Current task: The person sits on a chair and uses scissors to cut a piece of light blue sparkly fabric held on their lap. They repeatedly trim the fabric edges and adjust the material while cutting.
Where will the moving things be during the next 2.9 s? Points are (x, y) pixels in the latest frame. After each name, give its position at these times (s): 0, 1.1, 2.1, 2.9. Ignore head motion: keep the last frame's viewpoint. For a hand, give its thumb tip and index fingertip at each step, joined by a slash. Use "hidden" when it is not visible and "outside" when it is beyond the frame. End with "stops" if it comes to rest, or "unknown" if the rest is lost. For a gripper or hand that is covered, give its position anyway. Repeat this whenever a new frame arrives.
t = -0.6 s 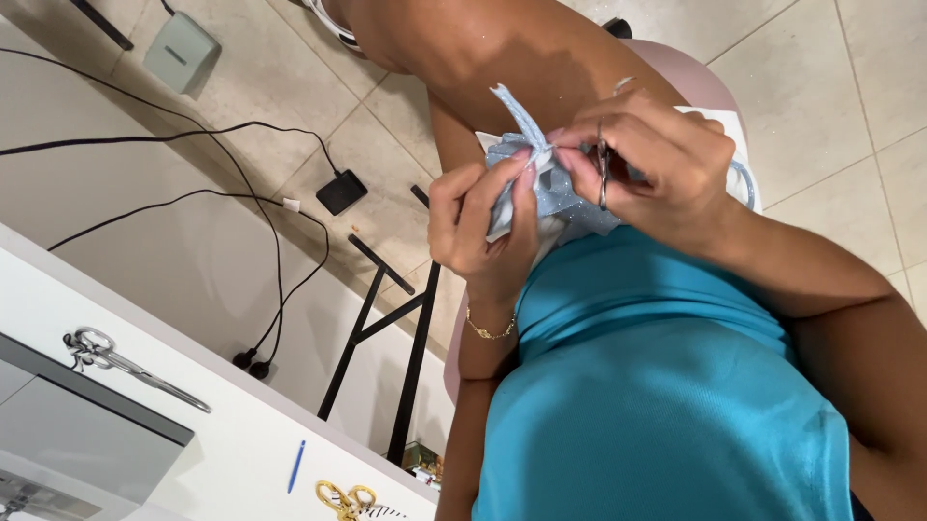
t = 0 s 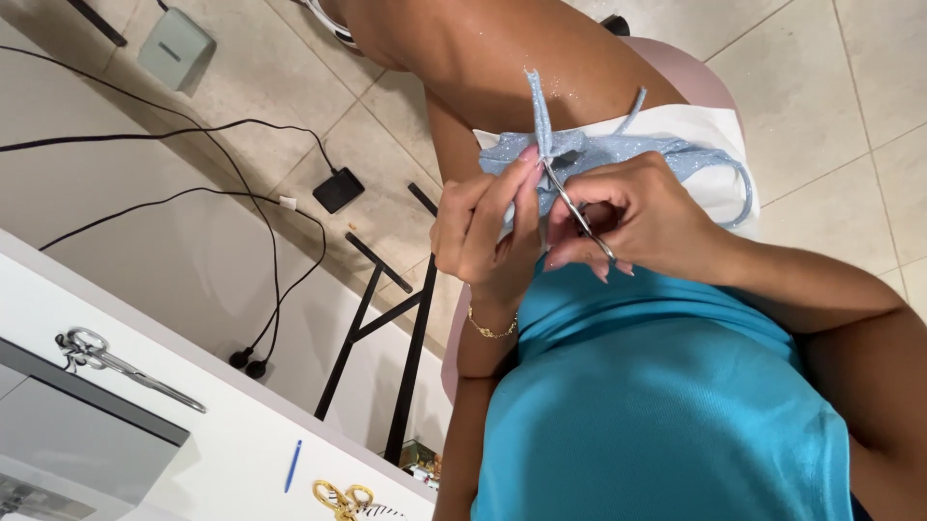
right hand: (549, 262)/(563, 244) (541, 242)/(564, 232) stops

